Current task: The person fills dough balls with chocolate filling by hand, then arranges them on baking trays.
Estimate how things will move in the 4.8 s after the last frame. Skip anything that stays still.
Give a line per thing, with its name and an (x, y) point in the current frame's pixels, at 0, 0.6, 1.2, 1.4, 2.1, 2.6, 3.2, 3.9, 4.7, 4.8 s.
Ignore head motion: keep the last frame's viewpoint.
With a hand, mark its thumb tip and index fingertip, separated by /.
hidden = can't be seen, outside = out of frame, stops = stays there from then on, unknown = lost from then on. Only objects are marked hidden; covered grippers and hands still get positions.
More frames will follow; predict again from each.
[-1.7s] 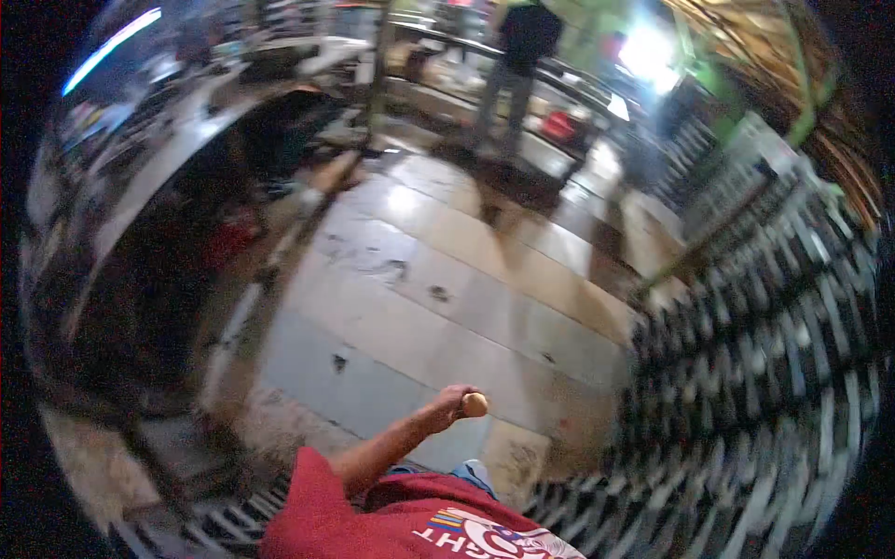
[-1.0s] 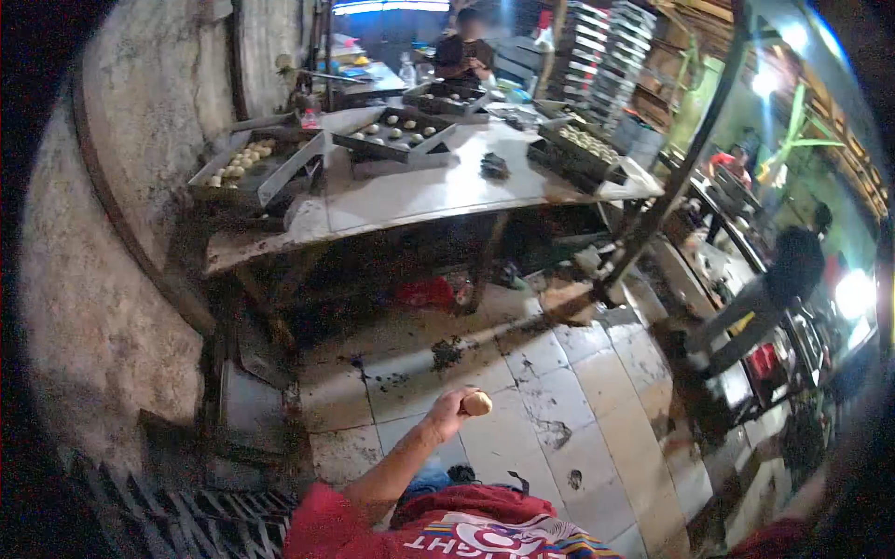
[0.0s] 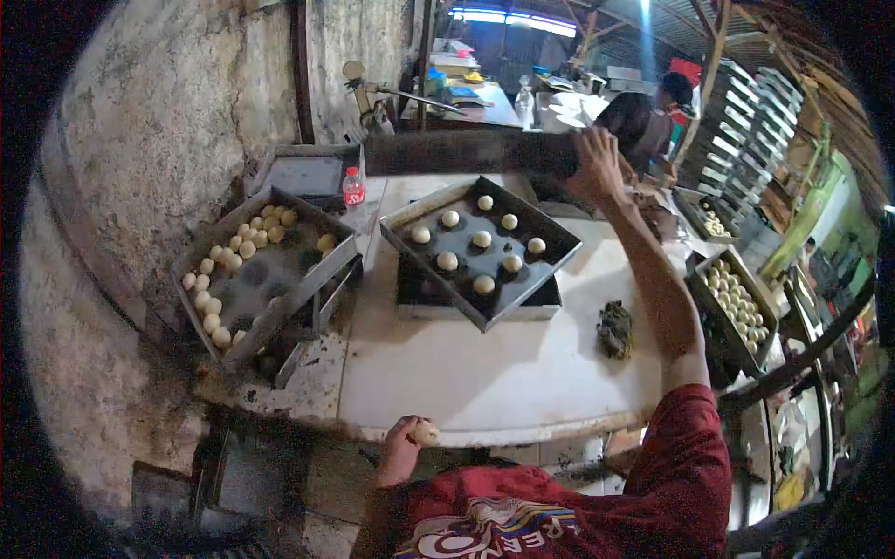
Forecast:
deep metal baking tray: (473, 154) (476, 226) (483, 234) stops
pale dough ball: (425, 433) (478, 403) (490, 410) (513, 404) (586, 376) (612, 373) (685, 417) (721, 505) (567, 395) (542, 385)
left hand: (422, 431)/(422, 424) (465, 389)/(474, 392) (486, 398)/(495, 399) (511, 392)/(517, 391) (586, 365)/(586, 369) (615, 369)/(612, 367) (685, 425)/(687, 420) (724, 511)/(726, 506) (573, 394)/(575, 393) (545, 385)/(549, 384)
right hand: (563, 177)/(575, 132) (541, 276)/(546, 252) (518, 272)/(520, 266) (519, 276)/(523, 268) (635, 352)/(631, 341) (644, 362)/(640, 363) (708, 423)/(712, 418) (719, 516)/(719, 515) (581, 396)/(585, 390) (550, 396)/(556, 388)

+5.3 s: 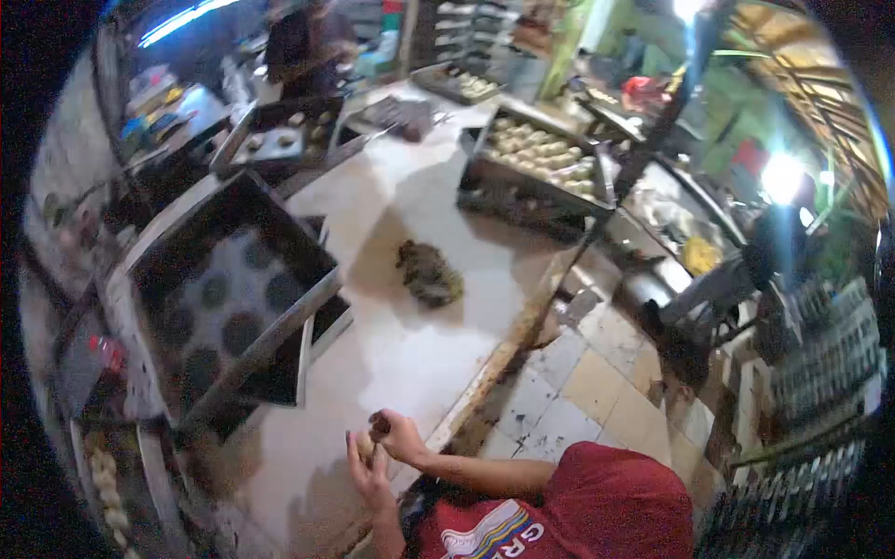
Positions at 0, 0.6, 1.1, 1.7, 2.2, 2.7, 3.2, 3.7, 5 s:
pale dough ball: (365, 446) hidden hidden (253, 387) (239, 332) stops
pale dough ball: hidden hidden (122, 518) hidden (364, 494) (465, 401) (452, 357) (442, 290) (563, 424)
left hand: (376, 440)/(366, 422) outside (126, 511)/(113, 503) unknown
right hand: (376, 433)/(374, 420) (334, 421)/(333, 404) (338, 432)/(337, 423) (262, 406)/(239, 384) (224, 329)/(214, 311) (423, 376)/(415, 376) (438, 249)/(429, 246) (456, 246)/(448, 244) (570, 419)/(570, 412)

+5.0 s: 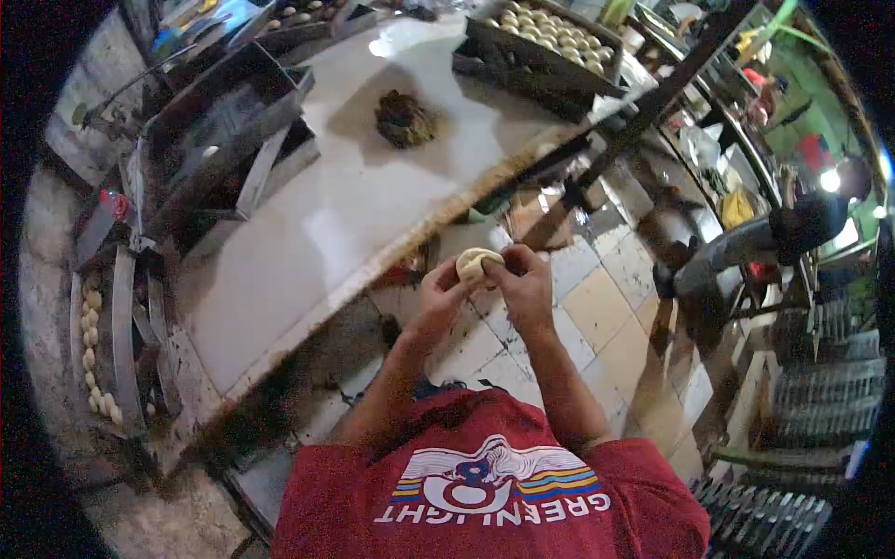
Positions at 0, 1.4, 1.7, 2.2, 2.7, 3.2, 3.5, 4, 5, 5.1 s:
pale dough ball: (478, 267) hidden hidden hidden (235, 106) (253, 122) stops
pale dough ball: hidden hidden (93, 338) (41, 332) (210, 316) (292, 242) (376, 190) (392, 151) (351, 137) (360, 127)
pinch of dark filling: hidden hidden hidden hidden hidden hidden hidden hidden (383, 105) (369, 116)
left hand: (480, 278)/(478, 257) (100, 408)/(98, 399) (95, 337)/(91, 333) (45, 353)/(49, 346) (196, 328)/(207, 312) (289, 245)/(290, 233) (379, 192)/(379, 182) (366, 152)/(383, 157) (343, 139)/(346, 133) (358, 132)/(359, 125)
right hand: (489, 263)/(496, 258) (266, 294)/(268, 275) (271, 283)/(269, 274) (267, 309)/(258, 294) (237, 112)/(227, 102) (285, 94)/(290, 96) (354, 147)/(348, 162) (386, 102)/(383, 98) (386, 102)/(384, 99) (376, 119)/(372, 109)

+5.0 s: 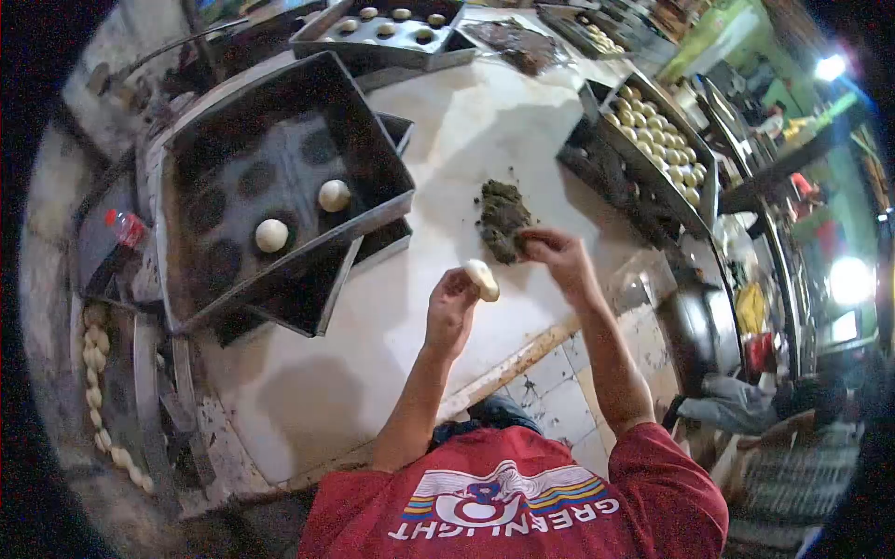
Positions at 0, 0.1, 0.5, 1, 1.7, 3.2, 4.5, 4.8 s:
pale dough ball: (482, 281) (502, 282) (603, 375) (668, 472) (631, 473) hidden (211, 259) (211, 259)
pale dough ball: hidden hidden hidden hidden hidden (98, 457) (436, 338) (522, 322)
pinch of dark filling: (523, 243) (517, 273) (610, 372) hidden hidden hidden hidden hidden
left hand: (474, 283)/(474, 270) (501, 291)/(497, 272) (596, 385)/(601, 352) (663, 469)/(666, 463) (626, 473)/(635, 463) (95, 462)/(92, 456) (432, 334)/(428, 321) (512, 317)/(519, 314)
right hand: (530, 244)/(523, 233) (527, 282)/(522, 263) (612, 379)/(623, 354) (657, 487)/(668, 479) (626, 486)/(634, 477) (381, 360)/(380, 348) (440, 323)/(422, 297) (487, 268)/(479, 261)

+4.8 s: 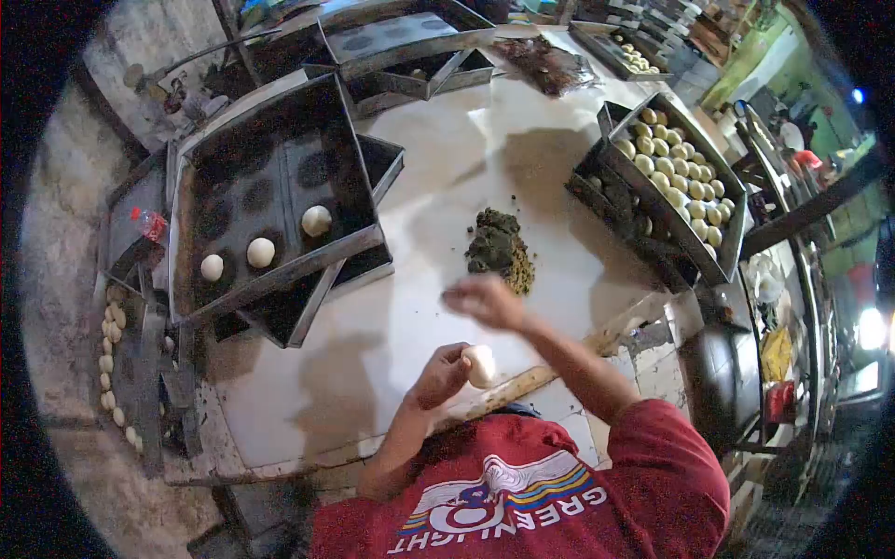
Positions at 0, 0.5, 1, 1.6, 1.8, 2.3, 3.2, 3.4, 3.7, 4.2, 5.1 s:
pale dough ball: (480, 366) (451, 360) (443, 315) (448, 360) (460, 359) (547, 311) (534, 358) (509, 383) (399, 426) (350, 437) hidden
pinch of dark filling: hidden hidden hidden hidden (522, 270) (574, 308) hidden hidden hidden hidden hidden
left hand: (467, 360)/(480, 357) (439, 349)/(445, 341) (434, 328)/(439, 310) (420, 371)/(434, 357) (438, 374)/(450, 360) (552, 326)/(552, 313) (553, 370)/(545, 354) (513, 412)/(508, 384) (397, 447)/(390, 430) (337, 450)/(337, 440) (198, 464)/(191, 450)
right hand: (453, 306)/(448, 297) (469, 216)/(464, 211) (485, 212)/(477, 211) (517, 266)/(508, 253) (528, 271)/(519, 263) (583, 307)/(577, 300) (563, 379)/(563, 367) (523, 385)/(524, 373) (418, 464)/(409, 449) (349, 470)/(342, 458) (308, 425)/(299, 404)

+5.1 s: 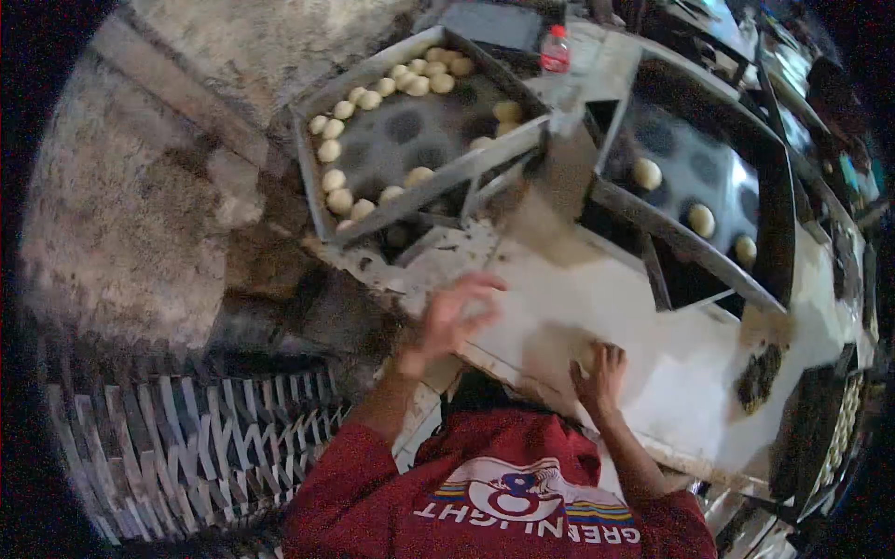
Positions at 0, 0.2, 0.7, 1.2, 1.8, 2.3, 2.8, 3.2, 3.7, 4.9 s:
pale dough ball: hidden hidden hidden (557, 373) (704, 164) stops
pale dough ball: (340, 201) (335, 178) (330, 149) (239, 150) (525, 342) (677, 442) (753, 467) (717, 439) (727, 426) (713, 433)
left hand: (493, 318)/(497, 297) (338, 186)/(336, 180) (331, 152)/(333, 140) (256, 170)/(241, 154) (496, 333)/(513, 321) (660, 439)/(672, 430) (737, 447)/(734, 450) (701, 423)/(697, 419) (703, 412)/(709, 412) (701, 421)/(708, 415)
right hand: (579, 363)/(596, 344) (612, 312)/(628, 305) (613, 333)/(624, 330) (565, 376)/(558, 348) (719, 144)/(727, 136) (708, 417)/(700, 396) (772, 382)/(774, 377) (764, 337)/(763, 333) (776, 331)/(776, 332) (687, 453)/(703, 444)

